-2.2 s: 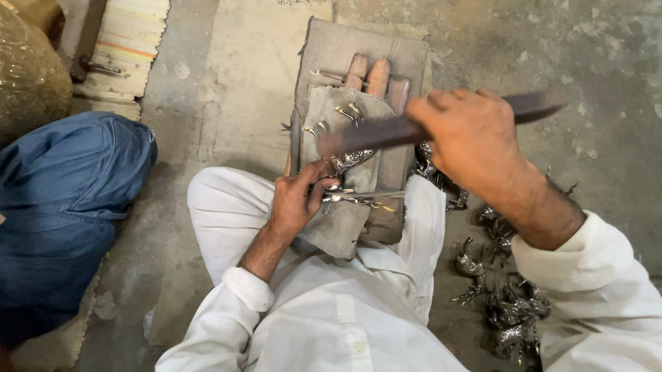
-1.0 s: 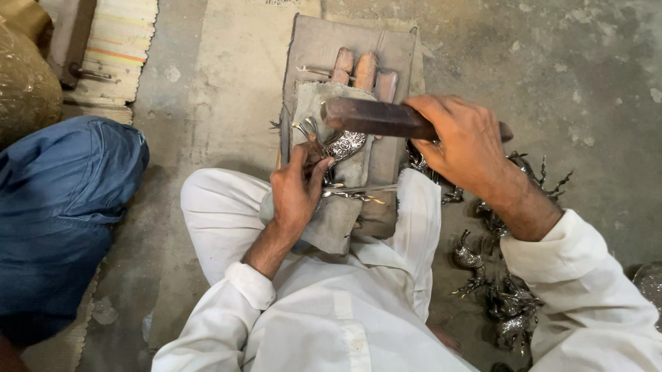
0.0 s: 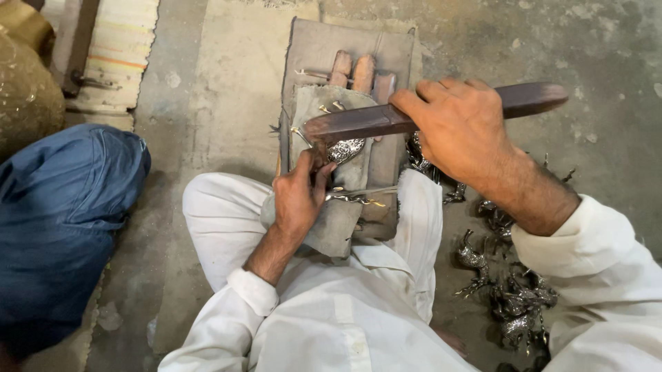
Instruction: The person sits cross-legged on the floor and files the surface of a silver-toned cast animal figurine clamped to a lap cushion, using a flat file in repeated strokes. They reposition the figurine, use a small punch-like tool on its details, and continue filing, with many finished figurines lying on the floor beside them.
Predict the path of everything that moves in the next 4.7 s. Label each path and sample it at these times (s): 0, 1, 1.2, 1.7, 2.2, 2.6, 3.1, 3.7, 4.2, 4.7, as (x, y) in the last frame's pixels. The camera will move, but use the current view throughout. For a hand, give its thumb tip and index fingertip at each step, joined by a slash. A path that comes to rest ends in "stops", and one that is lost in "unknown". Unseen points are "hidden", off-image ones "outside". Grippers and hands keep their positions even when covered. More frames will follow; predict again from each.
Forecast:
long dark wooden striking stick: (435, 112) (423, 117) (435, 115) (440, 114) (435, 112) (436, 113) (411, 95) (433, 108) (438, 110) (440, 116)
small wooden-handled chisel: (319, 156) (316, 160) (321, 164) (321, 163) (322, 164) (321, 164) (320, 160) (322, 165) (325, 166) (326, 168)
left hand: (332, 165)/(317, 155) (328, 168)/(313, 154) (330, 170)/(318, 159) (330, 169)/(319, 160) (334, 172)/(320, 166) (332, 173)/(318, 157) (332, 173)/(319, 157) (332, 176)/(321, 158) (331, 179)/(323, 158) (327, 182)/(324, 158)

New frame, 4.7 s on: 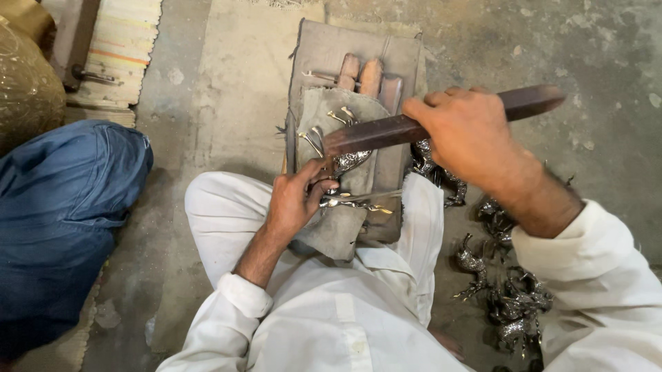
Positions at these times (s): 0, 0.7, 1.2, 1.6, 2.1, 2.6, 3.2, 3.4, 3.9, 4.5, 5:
long dark wooden striking stick: (445, 121) (434, 125) (444, 134) (401, 184) (406, 191) (409, 185) (417, 178) (418, 177) (418, 176) (421, 176) (425, 176)
small wooden-handled chisel: (329, 169) (329, 169) (330, 172) (287, 170) (295, 180) (282, 167) (288, 152) (291, 158) (290, 121) (284, 157) (293, 141)
silver deer figurine: (351, 160) (351, 160) (351, 160) (351, 160) (343, 158) (342, 156) (339, 166) (339, 166) (341, 164) (341, 167) (341, 170)
thin grey strap: (367, 196) (367, 196) (367, 196) (367, 196) (343, 199) (341, 194) (342, 182) (342, 183) (340, 177) stops
left hand: (329, 183)/(327, 159) (327, 184)/(328, 162) (323, 184)/(325, 162) (283, 178)/(293, 169) (310, 201)/(300, 178) (299, 178)/(293, 165) (304, 158)/(293, 152) (297, 158)/(288, 149) (315, 129)/(306, 124) (299, 161)/(300, 149) (314, 144)/(313, 146)
right hand: (433, 131)/(415, 109) (432, 137)/(415, 112) (433, 142)/(416, 122) (384, 203)/(397, 186) (379, 197)/(387, 195) (386, 183)/(391, 185) (391, 174)/(397, 173) (391, 171)/(396, 171) (391, 168)/(396, 169) (395, 167)/(401, 170) (399, 167)/(405, 169)

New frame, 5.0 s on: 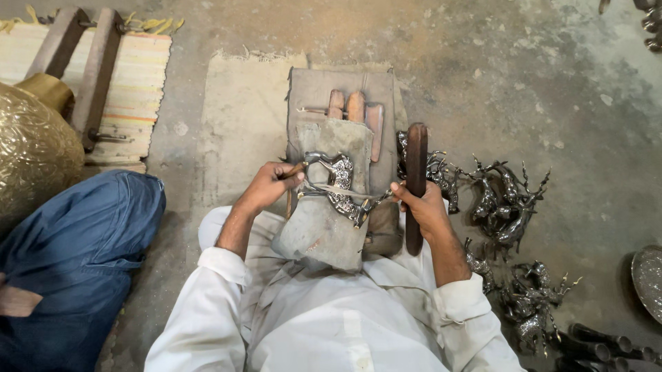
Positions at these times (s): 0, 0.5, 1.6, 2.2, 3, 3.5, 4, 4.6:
long dark wooden striking stick: (416, 189) (434, 224) (429, 222) (428, 209) (460, 187) (473, 174) (459, 178) (459, 160)
small wooden-handled chisel: (291, 173) (281, 178) (315, 166) (345, 190) stops
thin grey strap: (340, 191) (354, 190) stops
left hand: (311, 172)/(310, 175) (278, 185)/(283, 175) (328, 182)/(326, 167) (346, 200)/(350, 180) (336, 203)/(348, 186) (334, 206)/(347, 194) (333, 207)/(345, 194) (348, 203)/(347, 191)
right hand: (391, 184)/(397, 186) (422, 215)/(415, 218) (417, 232)/(411, 220) (416, 229)/(420, 209) (453, 194)/(440, 168) (461, 181)/(463, 156) (459, 186)/(440, 162) (452, 171)/(429, 141)

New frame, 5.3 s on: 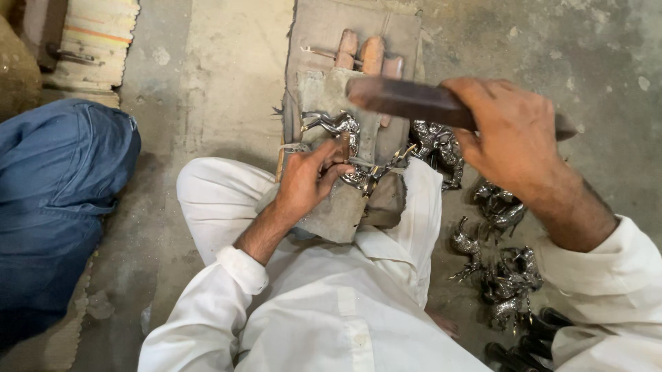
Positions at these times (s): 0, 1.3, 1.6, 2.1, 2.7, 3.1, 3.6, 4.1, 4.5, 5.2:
long dark wooden striking stick: (460, 110) (452, 107) (458, 105) (473, 132) (474, 149) (502, 146) (484, 152) (505, 163) (503, 164) (513, 179)
small wooden-handled chisel: (342, 151) (349, 152) (346, 162) (348, 168) (347, 170) (346, 172) (348, 173) (350, 175) (349, 174) (359, 182)
left hand: (352, 170)/(342, 151) (353, 171)/(348, 151) (349, 176)/(348, 159) (349, 179)/(350, 167) (341, 187)/(341, 178) (343, 178)/(347, 167) (348, 181)/(347, 174) (345, 181)/(351, 169) (351, 181)/(351, 168) (350, 186)/(359, 175)
right hand: (458, 128)/(440, 93) (463, 130)/(454, 95) (459, 132)/(459, 95) (464, 144)/(442, 113) (466, 141)/(442, 131) (479, 146)/(458, 127) (478, 155)/(459, 132) (486, 160)/(470, 145) (491, 168)/(474, 144) (490, 173)/(475, 161)

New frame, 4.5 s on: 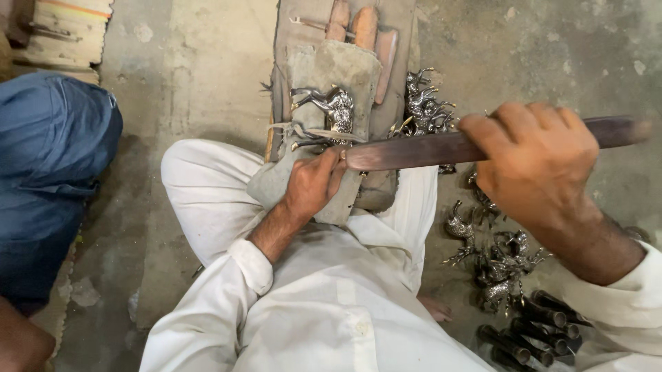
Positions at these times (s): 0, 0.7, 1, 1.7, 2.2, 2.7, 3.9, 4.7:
long dark wooden striking stick: (499, 144) (508, 159) (487, 173) (514, 153) (493, 141) (461, 129) (452, 91) (487, 114)
small wooden-handled chisel: (342, 158) (353, 166) (363, 173) (356, 155) (347, 149) (343, 134) (339, 134) (345, 144)
left hand: (344, 165)/(344, 151) (343, 170)/(352, 159) (346, 176)/(354, 166) (356, 163)/(354, 152) (357, 156)/(345, 148) (348, 149)/(340, 131) (352, 153)/(336, 138) (353, 158)/(342, 145)
right hand: (487, 148)/(469, 123) (485, 153)/(470, 141) (473, 158)/(466, 148) (494, 152)/(483, 137) (477, 151)/(461, 119) (450, 139)/(451, 106) (453, 116)/(439, 75) (470, 123)/(458, 93)

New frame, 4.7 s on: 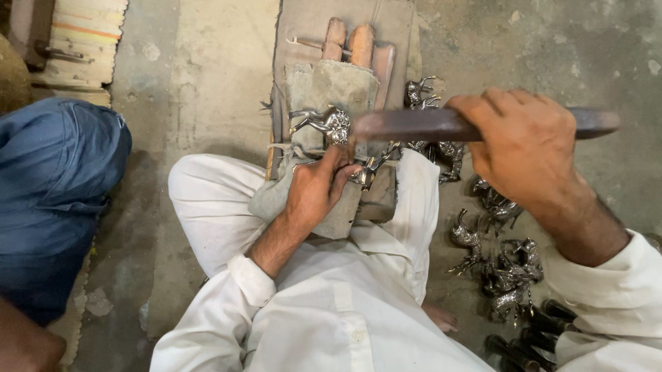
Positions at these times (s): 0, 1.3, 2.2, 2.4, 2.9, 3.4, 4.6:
long dark wooden striking stick: (486, 125) (498, 147) (441, 189) (434, 198) (463, 187) stops
small wooden-handled chisel: (346, 155) (346, 169) (334, 130) (365, 157) (372, 163) stops
left hand: (355, 168)/(344, 156) (356, 177)/(347, 169) (339, 157)/(338, 132) (357, 172)/(362, 151) (358, 171)/(364, 157) (354, 169)/(365, 155) (354, 166)/(365, 152)
right hand: (470, 134)/(456, 105) (479, 146)/(465, 128) (429, 201)/(426, 187) (421, 213)/(421, 196) (452, 194)/(469, 174) stops

